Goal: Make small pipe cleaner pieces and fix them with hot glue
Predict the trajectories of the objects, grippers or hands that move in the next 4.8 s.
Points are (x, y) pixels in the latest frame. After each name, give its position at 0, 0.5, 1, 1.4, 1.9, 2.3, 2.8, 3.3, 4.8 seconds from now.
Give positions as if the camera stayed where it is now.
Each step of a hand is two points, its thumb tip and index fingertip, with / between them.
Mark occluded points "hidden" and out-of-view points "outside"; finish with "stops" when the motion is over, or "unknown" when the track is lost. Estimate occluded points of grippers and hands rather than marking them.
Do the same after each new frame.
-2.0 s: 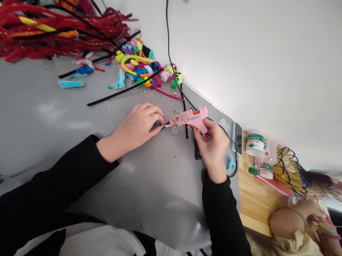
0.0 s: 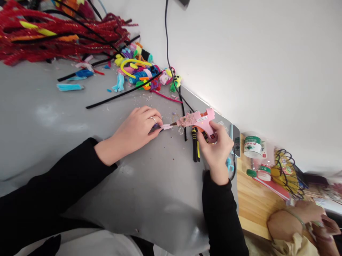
pink hot glue gun: (199, 120) (194, 121) (192, 121) (193, 122) (192, 122) (192, 122) (191, 122) (195, 122) (219, 115)
left hand: (159, 126)/(160, 128) (159, 126)/(160, 128) (160, 126)/(160, 127) (159, 126)/(160, 128) (159, 127)/(160, 127) (159, 126)/(160, 127) (159, 126)/(160, 128) (158, 126)/(160, 128) (150, 120)/(151, 121)
right hand: (199, 130)/(205, 126) (194, 131)/(201, 126) (197, 131)/(199, 127) (198, 131)/(200, 127) (197, 131)/(199, 127) (198, 131)/(198, 127) (199, 131)/(198, 127) (201, 131)/(201, 127) (215, 122)/(221, 122)

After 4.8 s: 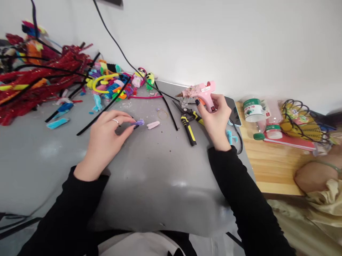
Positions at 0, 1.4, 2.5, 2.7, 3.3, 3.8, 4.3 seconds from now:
small purple pipe cleaner piece: (139, 123) (156, 121) (152, 119) (153, 122) stops
left hand: (133, 123)/(136, 124) (149, 122)/(148, 125) (150, 122)/(154, 120) (145, 119)/(150, 114) unknown

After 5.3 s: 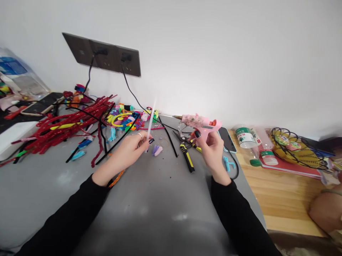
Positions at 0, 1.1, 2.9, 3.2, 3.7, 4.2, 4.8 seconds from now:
pink hot glue gun: (201, 124) (191, 129) (191, 128) (194, 126) (198, 125) (193, 124) (179, 129)
long translucent glue stick: (151, 121) (190, 137) (189, 140) (188, 138) (191, 134) (91, 110) (139, 170)
orange pipe cleaner: (118, 178) (118, 178) (95, 128) (99, 135) stops
left hand: (149, 141)/(150, 141) (119, 165)/(122, 165) (84, 120)/(83, 111) (170, 149)/(172, 144) (181, 149)/(181, 151) (148, 112)/(143, 114) (168, 137)/(171, 140)
right hand: (196, 134)/(197, 134) (188, 138)/(190, 138) (187, 139)/(191, 138) (191, 137)/(194, 141) (193, 136)/(193, 136) (191, 136)/(190, 130) (185, 141)/(180, 129)

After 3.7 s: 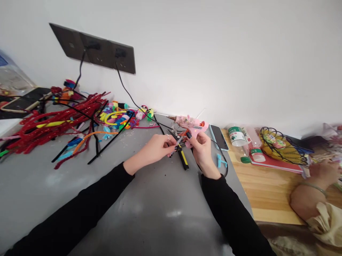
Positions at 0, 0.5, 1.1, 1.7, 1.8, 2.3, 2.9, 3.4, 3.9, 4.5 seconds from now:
pink hot glue gun: (192, 124) (188, 124) (174, 128) (172, 127) (173, 126) (174, 127) (166, 137) (168, 137) (174, 130) (172, 131)
long translucent glue stick: (185, 134) (83, 108) (134, 169) (140, 166) (138, 168) (141, 164) (209, 94) (188, 87) (193, 103) (192, 104)
left hand: (176, 148)/(176, 150) (143, 111)/(138, 113) (163, 136)/(166, 139) (162, 134)/(164, 139) (163, 134)/(164, 139) (170, 140)/(170, 141) (175, 121)/(174, 121) (171, 118)/(172, 117) (150, 149)/(147, 144) (146, 145)/(147, 139)
right hand: (187, 135)/(187, 135) (186, 135)/(185, 129) (179, 140)/(175, 129) (179, 140)/(174, 129) (179, 140)/(174, 129) (182, 139)/(177, 129) (178, 143)/(173, 140) (180, 142)/(179, 138) (188, 133)/(189, 131) (186, 135)/(187, 132)

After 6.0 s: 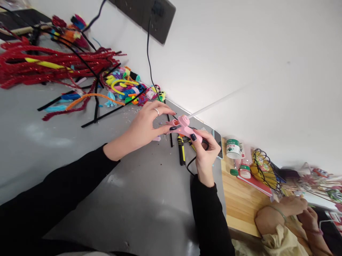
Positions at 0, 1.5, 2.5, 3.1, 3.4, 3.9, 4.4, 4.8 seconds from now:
pink hot glue gun: (183, 126) (185, 119) (182, 123) (188, 124) (186, 127) (191, 127) (186, 131) (185, 132)
long translucent glue stick: (220, 100) (255, 98) (225, 99) (233, 110) (232, 110) (236, 120) (232, 116) (241, 109)
left hand: (172, 124)/(175, 116) (190, 149)/(195, 140) (192, 153)/(194, 131) (192, 162)/(203, 139) (190, 164)/(204, 143) (181, 162)/(196, 161) (216, 117)/(225, 115) (203, 119)/(217, 124)
right hand: (192, 136)/(192, 134) (198, 133)/(198, 131) (196, 134)/(194, 133) (193, 137)/(195, 131) (194, 140)/(195, 135) (191, 138)/(197, 143) (185, 138)/(193, 141) (186, 140)/(191, 141)

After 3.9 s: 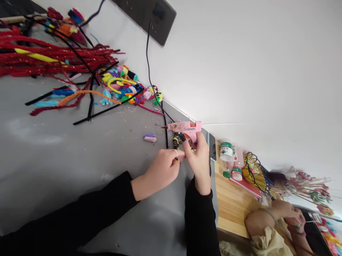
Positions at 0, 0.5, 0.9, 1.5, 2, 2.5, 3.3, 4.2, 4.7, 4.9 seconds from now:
pink hot glue gun: (187, 129) (182, 133) (181, 133) (179, 134) (178, 133) (178, 132) (183, 133) (189, 132) (186, 132) (185, 132)
small purple pipe cleaner piece: (150, 135) (150, 135) (150, 135) (150, 135) (150, 135) (150, 135) (150, 135) (144, 119) (143, 121) (142, 125)
small pink pipe cleaner piece: (150, 139) (150, 139) (150, 139) (150, 139) (150, 139) (150, 139) (150, 139) (147, 121) (141, 125) (142, 121)
long translucent glue stick: (230, 124) (227, 119) (235, 113) (229, 113) (228, 109) (226, 110) (220, 123) (224, 125) (220, 127) (221, 126)
left hand: (176, 163)/(191, 162) (211, 119)/(220, 118) (199, 121)/(212, 126) (198, 122)/(206, 127) (194, 120)/(202, 126) (194, 121)/(202, 124) unknown
right hand: (186, 140)/(192, 145) (181, 139)/(188, 143) (182, 141)/(187, 143) (180, 140)/(184, 141) (178, 140)/(184, 137) (177, 139)/(182, 138) (180, 140)/(185, 141) (185, 140)/(188, 140) (183, 140)/(188, 143) (183, 140)/(188, 143)

